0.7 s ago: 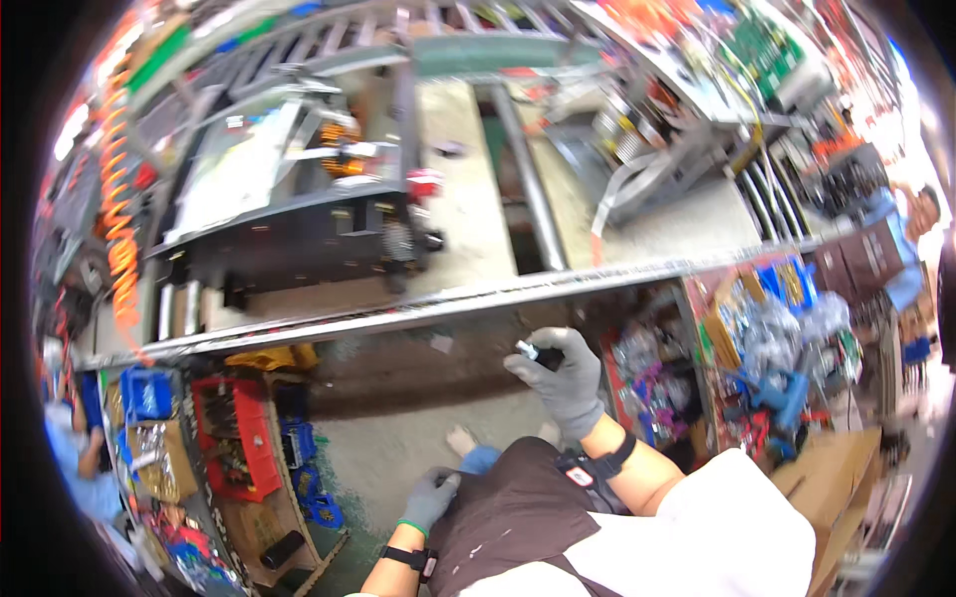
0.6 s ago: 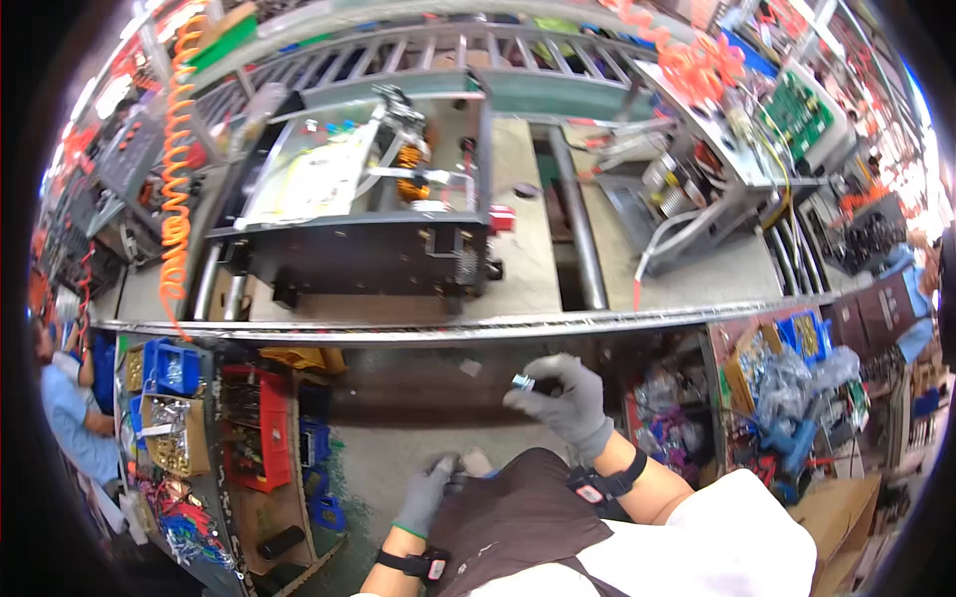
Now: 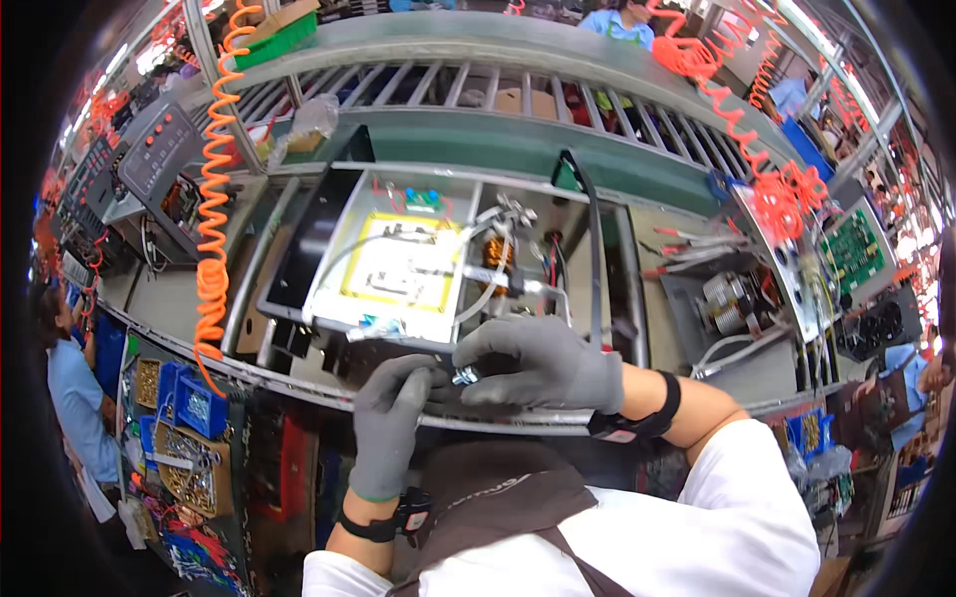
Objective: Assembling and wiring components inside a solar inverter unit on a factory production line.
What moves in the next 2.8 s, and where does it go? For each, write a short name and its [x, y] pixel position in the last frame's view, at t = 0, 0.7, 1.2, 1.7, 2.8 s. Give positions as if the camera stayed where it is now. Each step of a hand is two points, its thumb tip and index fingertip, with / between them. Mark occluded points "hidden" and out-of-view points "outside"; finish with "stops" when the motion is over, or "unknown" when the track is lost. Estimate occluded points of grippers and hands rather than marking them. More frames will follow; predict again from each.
small silver bolt: [465, 376] [446, 259] [426, 268] [426, 281] [424, 271]
black cable: [373, 239] [366, 242] [350, 232] [342, 211] [366, 219]
left hand: [423, 379]/[426, 362] [342, 288]/[347, 266] [317, 301]/[323, 281] [313, 283]/[316, 264] [379, 302]/[375, 268]
right hand: [479, 399]/[470, 360] [441, 274]/[446, 254] [425, 278]/[435, 264] [436, 287]/[438, 270] [443, 282]/[439, 264]

